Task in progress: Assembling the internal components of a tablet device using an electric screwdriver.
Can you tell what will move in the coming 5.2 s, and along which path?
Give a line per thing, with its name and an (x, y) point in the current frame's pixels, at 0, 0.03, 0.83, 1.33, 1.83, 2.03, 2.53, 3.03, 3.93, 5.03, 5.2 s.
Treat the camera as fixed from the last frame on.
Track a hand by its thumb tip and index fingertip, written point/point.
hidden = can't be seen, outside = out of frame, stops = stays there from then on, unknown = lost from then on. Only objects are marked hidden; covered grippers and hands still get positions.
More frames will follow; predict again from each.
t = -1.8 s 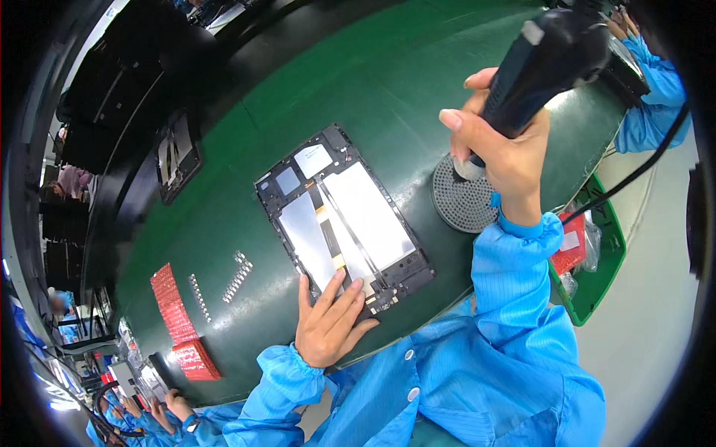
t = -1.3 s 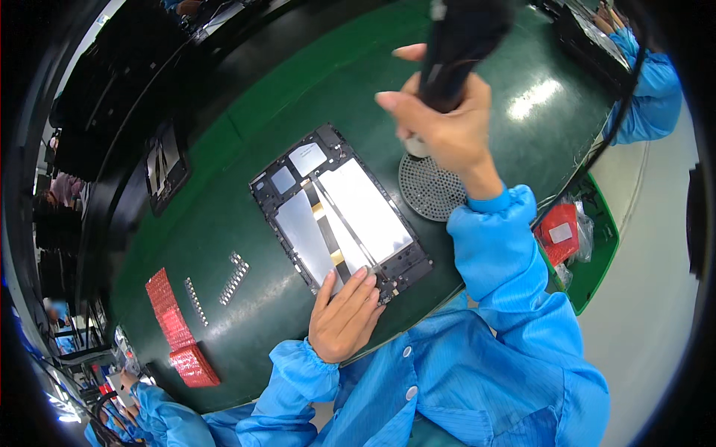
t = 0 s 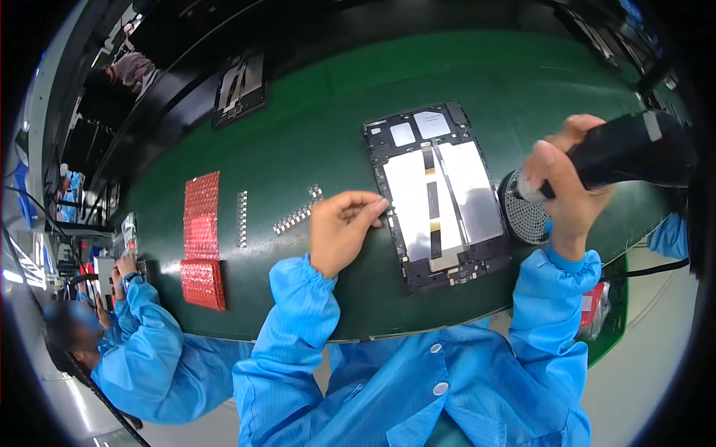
black electric screwdriver: (613, 154) (608, 147) (414, 68) (409, 74) (446, 82) (582, 113) (611, 162) (599, 152) (623, 170) (408, 71) (412, 79)
strip of small metal clips: (294, 218) (294, 218) (294, 218) (294, 218) (294, 218) (320, 200) (317, 215) (321, 196) (316, 208) stops
left hand: (378, 205)/(377, 200) (380, 200)/(379, 196) (386, 179)/(381, 179) (384, 176)/(382, 179) (378, 180)/(376, 180) (322, 194)/(310, 180) (329, 199)/(323, 189) (337, 196)/(330, 193) (377, 216)/(378, 211) (389, 216)/(391, 210) (386, 211)/(385, 204)
right hand: (546, 149)/(571, 117) (532, 147)/(558, 112) (340, 134)/(350, 104) (339, 139)/(349, 111) (366, 132)/(381, 96) (496, 127)/(516, 85) (553, 159)/(570, 140) (541, 158)/(559, 141) (555, 158)/(578, 133) (342, 131)/(354, 104) (342, 142)/(349, 111)

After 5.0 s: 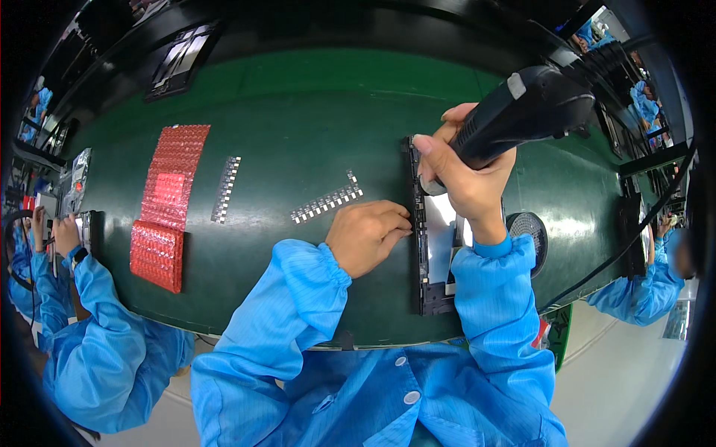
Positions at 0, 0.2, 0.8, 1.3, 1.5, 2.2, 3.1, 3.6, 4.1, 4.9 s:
black electric screwdriver: (512, 117) (514, 126) (533, 125) (587, 202) (581, 206) (551, 196) (492, 188) (501, 196) (503, 180) (611, 225)
open tablet chassis: (447, 226) (447, 226) (447, 226) (463, 216) (449, 165) (254, 41) stops
open tablet chassis: hidden hidden hidden (561, 93) (561, 93) (561, 93) (561, 93) (546, 94) (525, 81) (453, 229)
left hand: (402, 230)/(407, 225) (405, 225)/(405, 218) (384, 217)/(407, 205) (451, 316)/(464, 298) (435, 245)/(445, 229) (435, 179)/(448, 166) (438, 146)/(441, 139) (517, 109)/(527, 74) (486, 84)/(503, 71) (412, 313)/(432, 290)
right hand: (422, 138)/(442, 117) (418, 148)/(436, 121) (449, 133)/(473, 103) (543, 183)/(564, 163) (533, 191)/(557, 173) (554, 211)/(531, 166) (476, 239)/(495, 184) (480, 229)/(511, 179) (488, 214)/(514, 173) (574, 214)/(585, 205)

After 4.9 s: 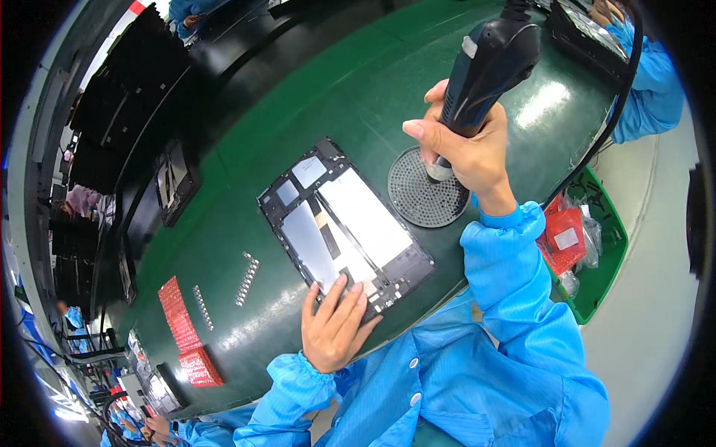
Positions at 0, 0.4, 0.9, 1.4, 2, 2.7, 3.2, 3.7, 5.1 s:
black electric screwdriver: (483, 78) (469, 88) (474, 94) (338, 136) (238, 161) (242, 175) (413, 92) (487, 97) (469, 97)
strip of small metal clips: (247, 279) (247, 279) (247, 279) (247, 279) (247, 279) (247, 279) (255, 263) (252, 279) (255, 281)
left hand: (370, 320)/(359, 297) (362, 320)/(363, 308) (297, 292)/(291, 283) (296, 242)/(296, 239) (300, 235)/(298, 238) (299, 235)/(299, 238) (258, 254)/(245, 249) (257, 260)/(249, 254) (308, 268)/(306, 262)
right hand: (409, 128)/(424, 98) (402, 130)/(419, 101) (402, 131)/(419, 99) (277, 213)/(278, 159) (224, 234)/(220, 199) (233, 241)/(221, 213) (349, 148)/(357, 100) (412, 137)/(425, 103) (375, 148)/(386, 98)

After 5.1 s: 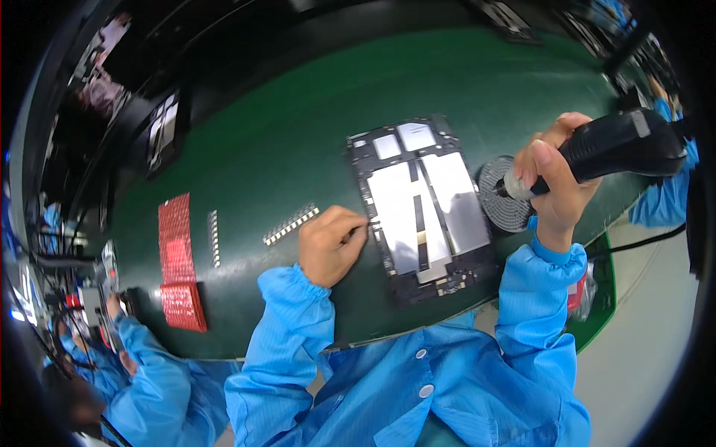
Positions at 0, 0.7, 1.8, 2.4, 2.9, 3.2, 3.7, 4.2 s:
black electric screwdriver: (610, 148) (381, 73) (407, 80) (558, 136) (486, 145) (426, 155) (383, 192) (392, 180)
open tablet chassis: (422, 209) (422, 209) (422, 209) (429, 196) (282, 76) (260, 85) (204, 110) (204, 110)
left hand: (360, 230)/(362, 223) (366, 232)/(367, 222) (339, 210)/(348, 200) (434, 293)/(436, 272) (279, 114)/(275, 98) (259, 117)/(255, 105) (410, 81)/(400, 60) (433, 47)/(431, 17)
right hand: (528, 144)/(547, 112) (315, 137)/(328, 107) (329, 127)/(344, 99) (491, 125)/(512, 96) (413, 163)/(431, 137) (396, 180)/(411, 152) (395, 216)/(404, 171) (404, 209)/(414, 155)

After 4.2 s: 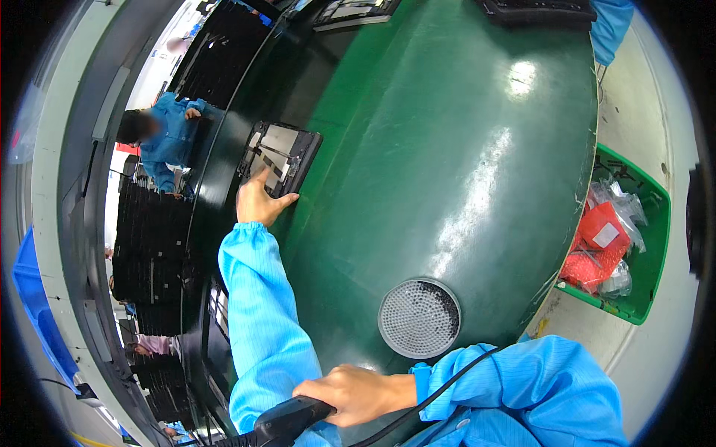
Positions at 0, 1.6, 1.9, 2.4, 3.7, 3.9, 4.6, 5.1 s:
black electric screwdriver: (291, 419) (390, 281) (388, 277) (328, 383) (254, 376) (262, 385) (346, 353) (401, 319)
open tablet chassis: (280, 159) (366, 357) (359, 361) (367, 364) stops
strip of small metal clips: (311, 408) (311, 408) (311, 408) (311, 408) (311, 408) (311, 408) (318, 397) (326, 401)
left hand: (293, 197)/(268, 171) (443, 397)/(414, 374) (412, 408)/(405, 400) (338, 394)/(333, 390) (333, 368)/(334, 370) (331, 366)/(333, 368) (318, 414)/(307, 411) (322, 419)/(316, 416)
right hand: (321, 414)/(295, 395) (352, 320)/(356, 287) (351, 321)/(352, 290) (316, 377)/(301, 346) (274, 396)/(262, 382) (281, 402)/(268, 392) (335, 357)/(316, 312) (357, 348)/(355, 313)

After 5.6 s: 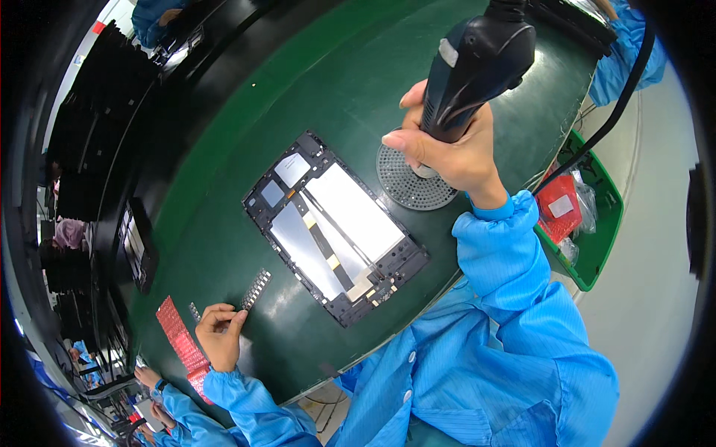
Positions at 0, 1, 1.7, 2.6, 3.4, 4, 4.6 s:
black electric screwdriver: (470, 80) (190, 166) (197, 179) (326, 74) (352, 138) (268, 216) (255, 228)
open tablet chassis: (335, 228) (335, 228) (335, 228) (314, 242) (190, 139) stops
strip of small metal clips: (254, 293) (222, 274) (212, 284) (215, 291) hidden hidden hidden
left hand: (243, 315)/(236, 317) (234, 280)/(229, 275) (217, 288)/(215, 286) (351, 309)/(332, 290) (212, 176)/(207, 161) (311, 94)/(286, 80) (295, 37)/(299, 14)
right hand: (387, 143)/(404, 104) (199, 232)/(187, 201) (205, 242)/(197, 217) (270, 138)/(271, 98) (305, 199)/(302, 163) (289, 225)/(275, 184) (285, 236)/(274, 182)

